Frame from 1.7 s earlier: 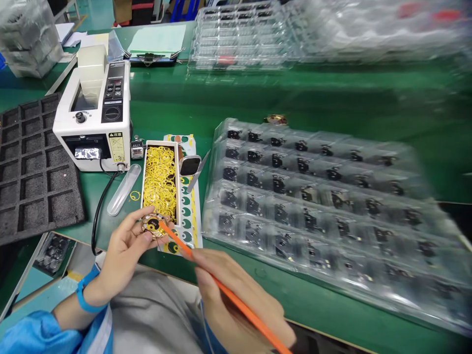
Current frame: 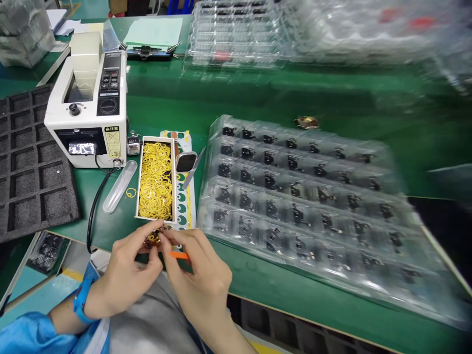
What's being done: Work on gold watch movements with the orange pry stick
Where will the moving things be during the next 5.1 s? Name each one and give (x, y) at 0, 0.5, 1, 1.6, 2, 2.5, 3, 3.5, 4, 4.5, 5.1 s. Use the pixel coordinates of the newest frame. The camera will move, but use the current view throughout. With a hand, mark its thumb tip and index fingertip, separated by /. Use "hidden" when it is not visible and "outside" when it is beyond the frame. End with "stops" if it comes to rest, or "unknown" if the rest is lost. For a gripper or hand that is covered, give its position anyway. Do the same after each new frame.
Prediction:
orange pry stick: (179, 256) (225, 252) (185, 217) (171, 222) (280, 176) (250, 222) (226, 268) (222, 249) (210, 236) (204, 232) (181, 245)
gold watch movement: (153, 238) (139, 223) (127, 218) (131, 220) (127, 219) (162, 238) (160, 229) (165, 233) (165, 232) (164, 231) (159, 226)
small black watch component: hidden hidden hidden hidden hidden hidden (182, 251) (173, 236) (166, 234) (164, 232) hidden
left hand: (153, 248)/(166, 222) (139, 234)/(144, 209) (128, 224)/(129, 204) (133, 224)/(132, 205) (126, 220)/(126, 203) (168, 245)/(174, 231) (185, 250)/(179, 251) (163, 241)/(166, 207) (165, 242)/(170, 212) (164, 241)/(171, 213) (170, 227)/(162, 219)
right hand: (165, 237)/(158, 237) (174, 229)/(177, 247) (184, 214)/(174, 218) (179, 218)/(171, 224) (282, 176)/(264, 172) (257, 206)/(232, 202) (183, 250)/(177, 248) (184, 234)/(181, 245) (175, 229)/(173, 241) (173, 228)/(171, 240) (169, 229)/(168, 236)

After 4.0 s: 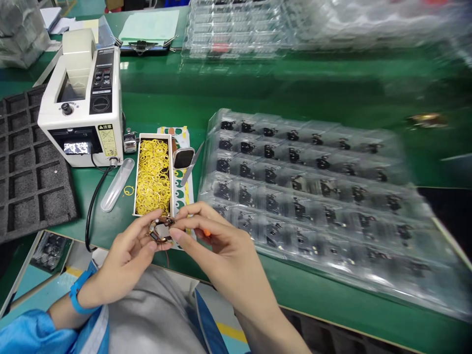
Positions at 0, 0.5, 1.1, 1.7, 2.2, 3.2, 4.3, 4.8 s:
orange pry stick: (206, 232) (200, 229) (178, 242) (194, 269) (197, 265) (187, 257) (194, 257) (201, 252)
gold watch movement: (161, 229) (161, 229) (154, 223) (152, 239) (152, 247) (149, 236) (146, 242) (153, 234)
left hand: (161, 239)/(166, 209) (160, 238)/(167, 210) (165, 224)/(159, 217) (152, 234)/(160, 235) (163, 239)/(160, 225) (157, 236)/(158, 227) (165, 238)/(154, 247) (139, 229)/(140, 207)
right hand: (171, 226)/(169, 238) (169, 225)/(167, 238) (165, 226)/(165, 233) (169, 241)/(160, 245) (165, 236)/(160, 236) (162, 236)/(157, 237) (165, 236)/(180, 268) (168, 240)/(166, 261)

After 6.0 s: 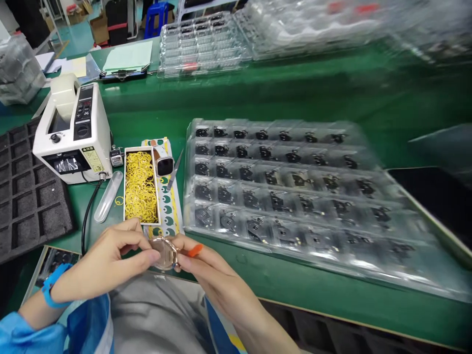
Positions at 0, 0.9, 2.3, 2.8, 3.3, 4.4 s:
orange pry stick: (194, 251) (183, 246) (171, 103) (264, 216) (184, 267) (185, 275)
gold watch movement: (164, 254) (158, 251) (153, 123) (159, 116) stops
gold watch movement: hidden hidden outside outside (111, 225) (133, 236)
left hand: (157, 253)/(149, 271) (152, 243)/(139, 258) outside outside (116, 226)/(121, 207) (134, 238)/(137, 217)
right hand: (176, 251)/(172, 268) (171, 249)/(171, 267) (149, 110)/(156, 118) (220, 207)/(205, 239) (174, 264)/(161, 263) (168, 256)/(152, 257)

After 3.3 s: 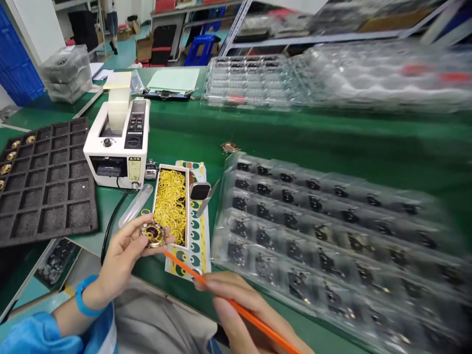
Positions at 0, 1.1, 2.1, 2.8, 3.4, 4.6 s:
orange pry stick: (229, 301) (222, 309) (274, 320) (198, 286) (186, 239) (305, 281)
gold watch movement: (153, 234) (170, 250) (168, 255) (178, 260) (147, 235) (194, 254)
left hand: (152, 235)/(156, 217) (166, 252)/(170, 232) (185, 261)/(175, 251) (174, 274)/(191, 247) (147, 243)/(146, 222) (206, 277)/(210, 270)
right hand: (214, 294)/(201, 289) (200, 282)/(186, 278) (271, 312)/(225, 296) (189, 259)/(181, 262) (196, 235)/(183, 240) (246, 262)/(242, 240)

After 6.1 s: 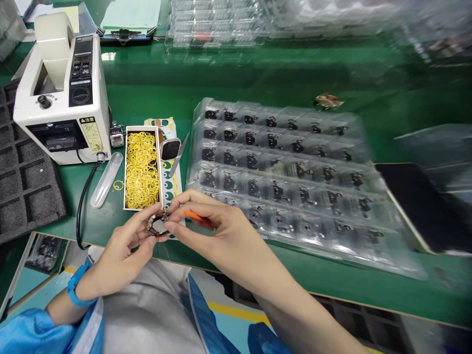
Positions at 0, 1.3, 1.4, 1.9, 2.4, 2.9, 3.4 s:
orange pry stick: (196, 217) (173, 212) (165, 221) (194, 244) (190, 246) (190, 249) (204, 264)
gold watch movement: (159, 223) (152, 218) (149, 221) (146, 234) (145, 235) (146, 235) (145, 242)
left hand: (157, 236)/(164, 204) (161, 220)/(161, 214) (156, 222)/(160, 222) (156, 228)/(149, 217) (152, 235)/(158, 221) (150, 237)/(158, 222) (159, 234)/(145, 235)
right hand: (165, 219)/(167, 234) (162, 214)/(166, 226) (162, 216)/(158, 225) (159, 226)/(153, 226) (160, 235)/(152, 232) (157, 232)/(152, 230) (166, 235)/(159, 240)

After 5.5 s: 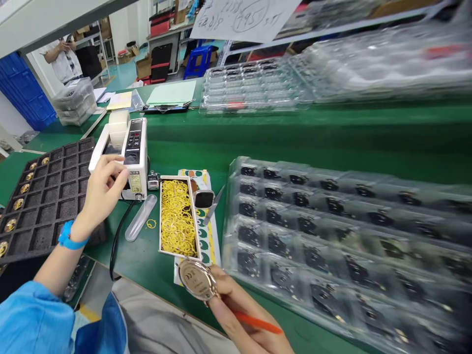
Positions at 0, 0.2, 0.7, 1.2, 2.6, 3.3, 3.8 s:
orange pry stick: (254, 322) (249, 314) (241, 299) (228, 292) (252, 153) (236, 206) (219, 203)
gold watch movement: (197, 279) (200, 286) (205, 292) (202, 291) (227, 167) (198, 159) (198, 159)
left hand: (127, 173)/(126, 182) (140, 177)/(137, 188) (197, 287)/(183, 303) (195, 286)/(179, 301) (113, 247)/(122, 252) (71, 240)/(76, 241) (41, 230)/(46, 228)
right hand: (212, 294)/(201, 307) (215, 295)/(200, 307) (223, 294)/(212, 310) (215, 290)/(208, 311) (233, 156)/(236, 173) (197, 200)/(213, 198) (199, 200)/(207, 207)

